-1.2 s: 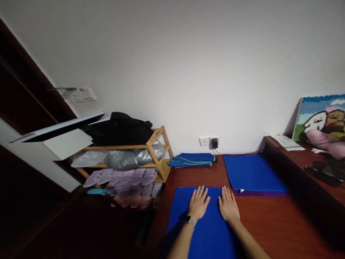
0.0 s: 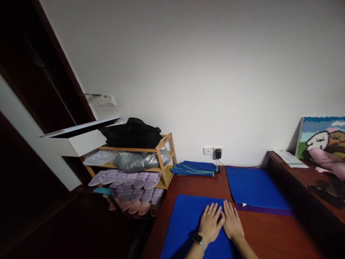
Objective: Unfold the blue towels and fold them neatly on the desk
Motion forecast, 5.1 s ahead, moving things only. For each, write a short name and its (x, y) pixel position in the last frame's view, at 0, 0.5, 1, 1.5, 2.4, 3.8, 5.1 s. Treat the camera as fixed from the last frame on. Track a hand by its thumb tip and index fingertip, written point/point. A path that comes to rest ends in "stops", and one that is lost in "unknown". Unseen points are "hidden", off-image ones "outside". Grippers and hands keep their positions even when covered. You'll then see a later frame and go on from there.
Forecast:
left hand: (221, 217)/(221, 204) (186, 203)/(184, 192) (198, 227)/(201, 213) (218, 226)/(217, 212) (230, 245)/(229, 227) outside/(232, 240) (180, 256)/(177, 234)
right hand: (222, 214)/(222, 203) (222, 210)/(225, 201) (222, 211)/(225, 201) (223, 222)/(226, 209) (225, 245)/(226, 227) outside/(226, 244) (224, 235)/(228, 221)

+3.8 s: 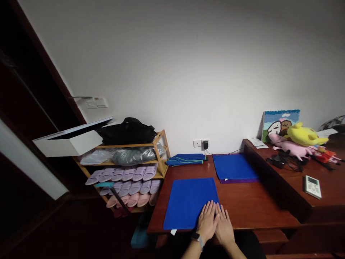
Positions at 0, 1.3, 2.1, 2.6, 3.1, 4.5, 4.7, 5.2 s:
left hand: (216, 216)/(215, 202) (179, 221)/(175, 207) (209, 204)/(208, 195) (181, 203)/(178, 193) (181, 203)/(178, 193) (183, 191)/(180, 184) (183, 191)/(180, 184) (202, 185)/(202, 178)
right hand: (214, 221)/(212, 208) (211, 201)/(214, 192) (212, 203)/(212, 194) (211, 201)/(214, 193) (209, 192)/(212, 184) (208, 184)/(210, 179) stops

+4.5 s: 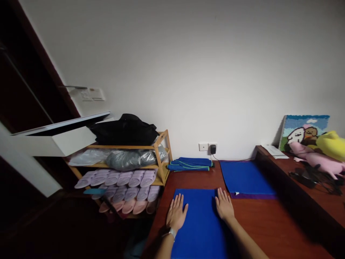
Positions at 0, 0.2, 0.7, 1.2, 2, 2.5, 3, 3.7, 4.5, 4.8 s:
blue towel with white tag: (197, 222) (197, 222) (196, 216) (198, 218) (198, 215) (201, 213) (197, 216) (196, 219) (197, 222) (198, 223)
left hand: (187, 205)/(184, 195) (187, 205)/(183, 194) (211, 200)/(211, 190) (196, 197)/(194, 188) (187, 196)/(183, 187) (194, 193)/(191, 184) (209, 201)/(207, 191) (184, 196)/(180, 188) (186, 209)/(183, 197) (185, 209)/(181, 198)

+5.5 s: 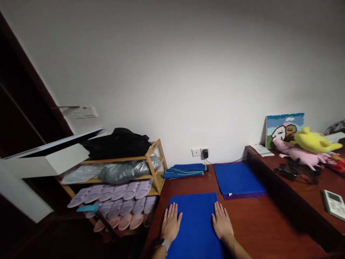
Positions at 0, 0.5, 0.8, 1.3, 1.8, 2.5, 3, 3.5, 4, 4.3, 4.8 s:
left hand: (182, 213)/(178, 203) (210, 217)/(208, 205) (183, 221)/(180, 209) (183, 221)/(179, 210) (201, 223)/(199, 209) (177, 232)/(173, 218) (178, 230)/(173, 218) (191, 233)/(188, 217) (198, 249)/(195, 230) outside/(167, 242) (172, 256)/(170, 236)
right hand: (213, 213)/(216, 203) (214, 214)/(215, 203) (213, 213)/(216, 203) (214, 223)/(217, 211) (215, 225)/(218, 213) (215, 225)/(218, 213) (216, 234)/(218, 220) (216, 242)/(217, 226) (217, 244)/(218, 228) (217, 246)/(218, 229) (220, 255)/(221, 235)

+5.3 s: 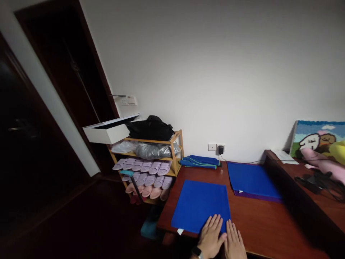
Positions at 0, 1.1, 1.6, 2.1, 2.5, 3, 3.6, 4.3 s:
left hand: (222, 233)/(222, 216) (188, 220)/(188, 207) (217, 213)/(218, 200) (189, 201)/(185, 191) (189, 201)/(185, 192) (192, 197)/(190, 187) (198, 195)/(199, 188) (187, 193)/(187, 185)
right hand: (223, 236)/(224, 224) (221, 207)/(224, 198) (222, 209)/(224, 200) (222, 209)/(225, 200) (222, 200)/(225, 192) unknown

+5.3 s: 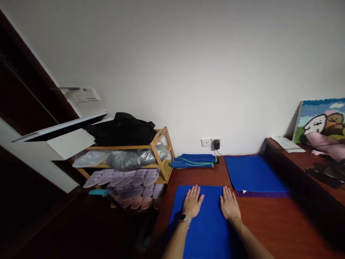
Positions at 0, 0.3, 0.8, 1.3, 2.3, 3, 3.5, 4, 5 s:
left hand: (202, 196)/(200, 187) (183, 193)/(180, 185) (197, 193)/(202, 190) (162, 201)/(167, 196) (201, 220)/(201, 205) (203, 229)/(203, 212) (181, 235)/(179, 217) (180, 235)/(177, 217) (179, 246)/(181, 228)
right hand: (221, 197)/(224, 188) (221, 197)/(224, 188) (221, 197)/(224, 188) (221, 197)/(224, 188) (224, 223)/(227, 209) (225, 224)/(227, 209) (224, 224)/(227, 209) (226, 242)/(227, 223) (229, 246)/(229, 227)

